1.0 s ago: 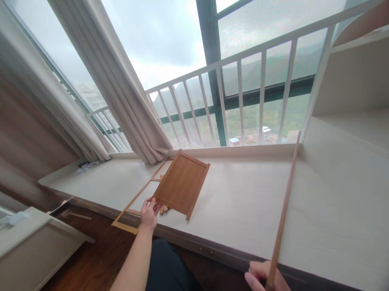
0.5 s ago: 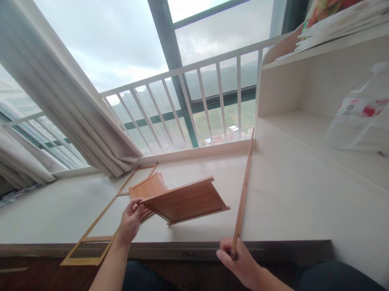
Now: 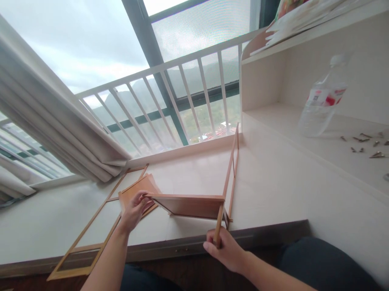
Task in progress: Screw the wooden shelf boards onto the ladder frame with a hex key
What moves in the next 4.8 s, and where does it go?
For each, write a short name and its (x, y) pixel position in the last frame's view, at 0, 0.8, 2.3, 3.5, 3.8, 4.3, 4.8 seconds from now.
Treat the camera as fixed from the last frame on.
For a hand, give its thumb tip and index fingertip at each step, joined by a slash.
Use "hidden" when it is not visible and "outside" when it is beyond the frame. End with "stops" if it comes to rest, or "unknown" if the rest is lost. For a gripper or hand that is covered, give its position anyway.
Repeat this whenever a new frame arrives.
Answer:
wooden shelf board: (188, 206) hidden (178, 189) (181, 187) (183, 184) (179, 186) (177, 189)
wooden ladder frame: (231, 179) (233, 177) (229, 178) (233, 172) (234, 171) (231, 173) (229, 174)
right hand: (204, 248)/(214, 249) (204, 246)/(215, 250) (205, 237)/(212, 237) (208, 222)/(217, 225) (211, 221)/(218, 224) (241, 228)/(243, 214) outside/(379, 150)

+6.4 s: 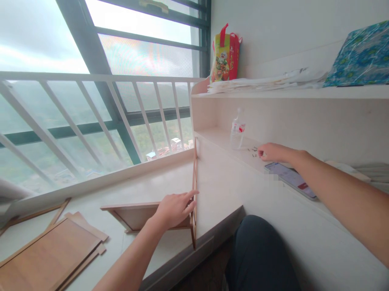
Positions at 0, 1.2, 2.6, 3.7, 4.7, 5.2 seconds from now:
wooden shelf board: (142, 217) (153, 207) (155, 210) (153, 212) (144, 214) (144, 215)
small metal screw: (258, 152) (197, 201) (198, 200) (200, 201) hidden hidden
right hand: (264, 157)/(262, 158) (199, 201)/(198, 200) (198, 202)/(198, 200) (207, 203)/(204, 200) (282, 161)/(278, 159) (282, 161)/(284, 159)

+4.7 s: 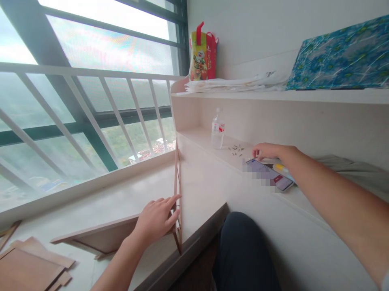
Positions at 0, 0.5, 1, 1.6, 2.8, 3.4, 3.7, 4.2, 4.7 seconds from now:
wooden shelf board: (114, 234) (114, 235) (114, 237) (117, 237) (126, 229) stops
metal hex key: hidden hidden hidden (203, 189) (187, 206) stops
right hand: (259, 159)/(255, 157) (258, 159)/(260, 157) (258, 147)/(250, 141) (199, 195)/(197, 185) (191, 207)/(187, 206) (190, 204)/(187, 204) (191, 202)/(185, 205) (190, 207)/(188, 207) (193, 205)/(191, 206)

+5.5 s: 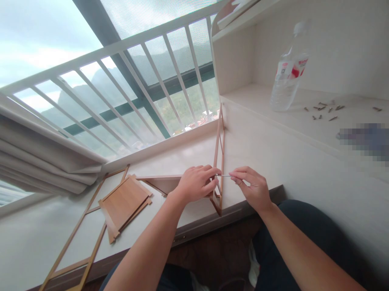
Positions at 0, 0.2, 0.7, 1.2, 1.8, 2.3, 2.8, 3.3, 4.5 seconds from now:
left hand: (217, 180)/(220, 176) (217, 180)/(220, 176) (218, 180)/(219, 178) (217, 180)/(221, 167) stops

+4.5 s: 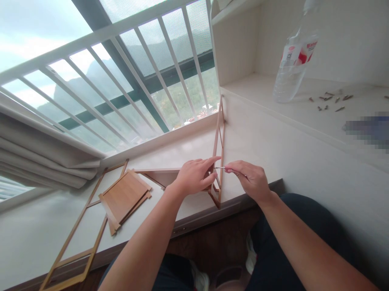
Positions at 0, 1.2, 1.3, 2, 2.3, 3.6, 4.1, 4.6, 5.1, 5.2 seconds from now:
right hand: (232, 170)/(224, 169) (231, 161)/(227, 164) (232, 161)/(228, 164) (233, 170)/(224, 169) (229, 167)/(225, 167) (232, 169)/(224, 169) (228, 165)/(224, 168) (231, 162)/(227, 165) (229, 171)/(223, 168) (229, 171)/(222, 169)

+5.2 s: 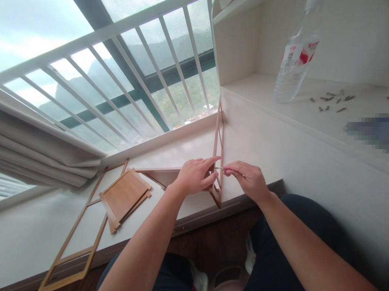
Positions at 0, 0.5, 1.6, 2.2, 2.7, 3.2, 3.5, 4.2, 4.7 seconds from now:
right hand: (229, 171)/(222, 169) (227, 170)/(222, 167) (229, 171)/(222, 168) (229, 172)/(221, 170) (227, 160)/(222, 167) (232, 160)/(226, 162) (230, 168)/(223, 167) stops

